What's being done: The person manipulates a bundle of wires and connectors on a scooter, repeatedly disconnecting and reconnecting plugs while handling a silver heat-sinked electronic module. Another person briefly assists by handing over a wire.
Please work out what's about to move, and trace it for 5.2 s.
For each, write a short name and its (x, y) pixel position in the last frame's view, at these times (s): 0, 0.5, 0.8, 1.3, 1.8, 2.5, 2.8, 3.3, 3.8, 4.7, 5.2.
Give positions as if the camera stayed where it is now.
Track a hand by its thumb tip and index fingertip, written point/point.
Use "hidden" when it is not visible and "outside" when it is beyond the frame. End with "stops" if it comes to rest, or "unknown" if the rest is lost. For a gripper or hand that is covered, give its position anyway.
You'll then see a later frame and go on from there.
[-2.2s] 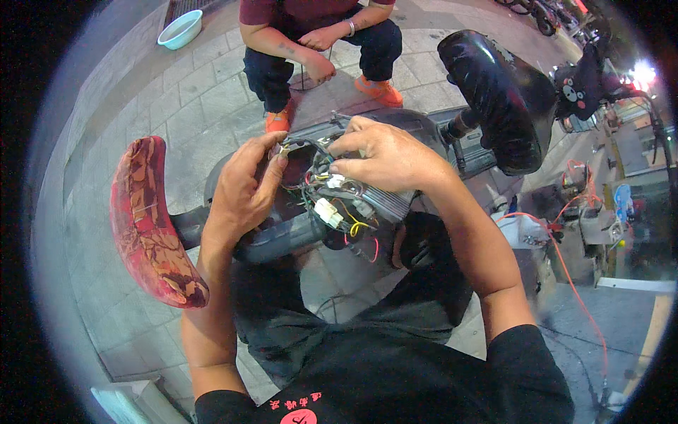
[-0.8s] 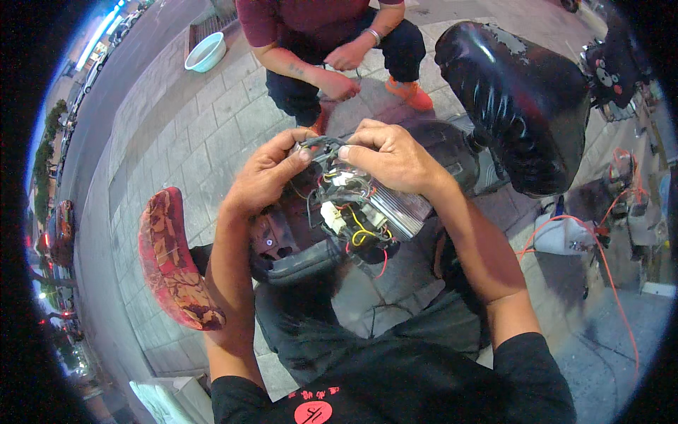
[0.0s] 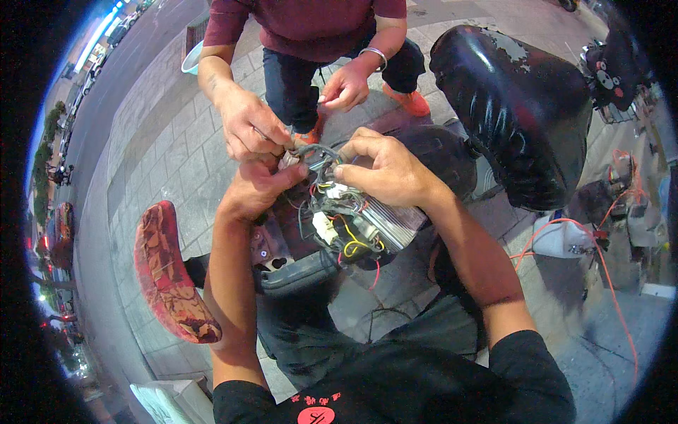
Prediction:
wire bundle with white connectors: (333, 201) (329, 204) (331, 203) (330, 204) (328, 211) (328, 216) (324, 217) (298, 220) (295, 216) (285, 210) (280, 204)
silver finned controller module: (392, 220) (392, 225) (389, 225) (388, 225) (382, 227) (381, 228) (379, 229) (349, 231) (350, 220) (338, 217) (326, 214)
left hand: (302, 169)/(300, 148) (298, 175)/(302, 156) (297, 175)/(299, 157) (300, 175)/(304, 156) (299, 166)/(297, 149) (292, 169)/(286, 149) (288, 168)/(285, 145) (275, 175)/(274, 155) (260, 162)/(268, 151) (260, 154)/(269, 137) (274, 159)/(276, 142)
right hand: (335, 176)/(337, 169) (336, 178)/(337, 168) (333, 178)/(335, 167) (332, 177)/(332, 164) (335, 175)/(331, 161) (334, 179)/(333, 162) (335, 179)/(328, 161) (319, 184)/(311, 168) (320, 184)/(320, 176) (306, 171)/(301, 166) (306, 170)/(306, 163)

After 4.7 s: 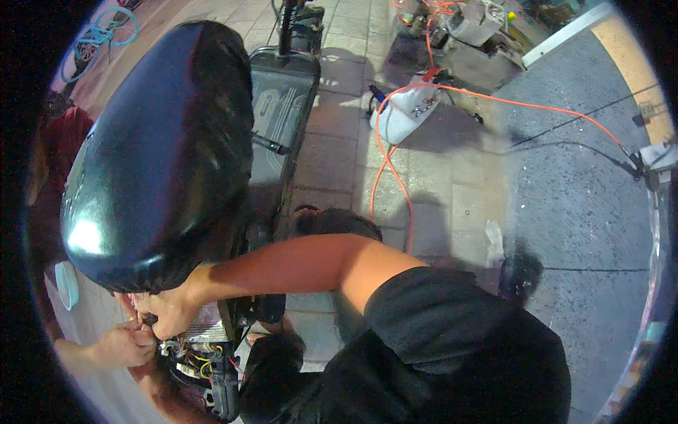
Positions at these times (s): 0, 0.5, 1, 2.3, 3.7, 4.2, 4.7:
wire bundle with white connectors: (182, 356) (173, 360) (181, 355) (135, 345) (173, 326) (188, 337) (193, 336)
silver finned controller module: (208, 323) (201, 331) (206, 325) (191, 313) stops
black cable tie: hidden hidden hidden hidden (362, 143) (224, 293) (191, 297)
left hand: (137, 340)/(130, 321) (140, 340)/(133, 323) (134, 338)/(130, 316) (124, 310)/(119, 302) (149, 341)/(136, 340) (151, 330)/(148, 325) (164, 327)/(161, 324)
right hand: (153, 333)/(152, 327) (153, 330)/(152, 323) (159, 332)/(158, 321) (423, 98)/(423, 96) (383, 169)/(365, 179) (234, 298)/(228, 296) (203, 297)/(195, 289)

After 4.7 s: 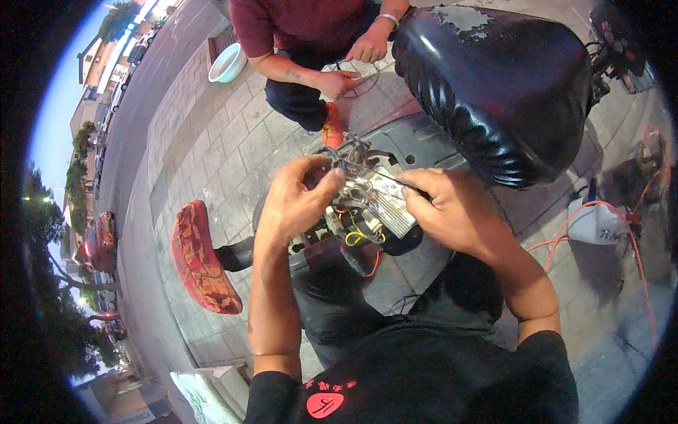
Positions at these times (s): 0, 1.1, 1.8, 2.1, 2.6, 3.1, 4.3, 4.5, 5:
wire bundle with white connectors: (347, 201) (345, 194) (336, 183) (337, 176) (341, 180) (340, 174) (337, 179) (338, 174) (327, 188)
black cable tie: (394, 180) (364, 171) (327, 150) (327, 133) (328, 134) (329, 109) (307, 107) (308, 110) (311, 117)
left hand: (337, 172)/(328, 167) (329, 154)/(332, 148) (322, 148)/(326, 139) (319, 141)/(322, 134) (326, 142)/(327, 134) (321, 131)/(324, 124) (319, 139)/(320, 130) (321, 140)/(322, 128) (305, 136)/(304, 126)
right hand: (407, 192)/(400, 179) (386, 193)/(381, 177) (345, 161)/(347, 153) (341, 145)/(361, 141) (340, 148)/(362, 157) (359, 140)/(380, 166) (324, 129)/(327, 125) (325, 125)/(323, 116) (324, 142)/(327, 133)

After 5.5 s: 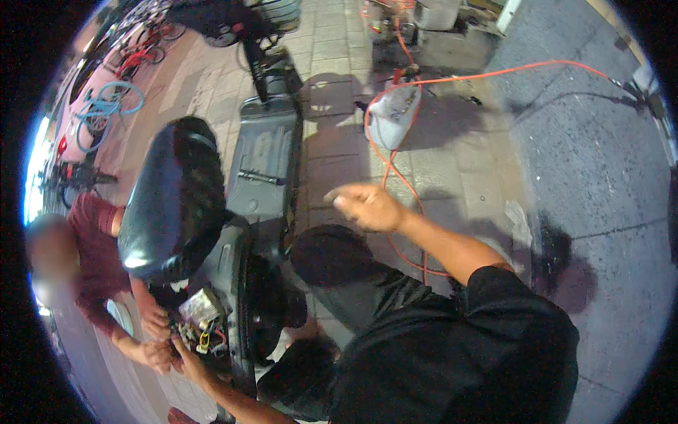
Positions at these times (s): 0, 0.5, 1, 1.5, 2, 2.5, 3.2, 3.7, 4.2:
wire bundle with white connectors: (199, 337) (201, 337) (201, 337) (201, 337) (201, 337) (201, 337) (211, 326) stops
silver finned controller module: (200, 308) (200, 308) (200, 308) (200, 308) (200, 308) (201, 305) (222, 298) (226, 295) (233, 296)
left hand: (176, 343)/(172, 339) (182, 365)/(174, 360) (193, 381)/(189, 379) (212, 382)/(208, 375) (217, 364)/(210, 362) (216, 370)/(202, 360) (202, 335)/(194, 333) stops
right hand: (337, 202)/(330, 205) (428, 114)/(426, 114) (416, 103)/(414, 101) (398, 97)/(400, 97) (379, 130)/(378, 127) (213, 289)/(204, 284) (189, 301)/(191, 298) (192, 298)/(191, 295) (195, 300)/(196, 294)

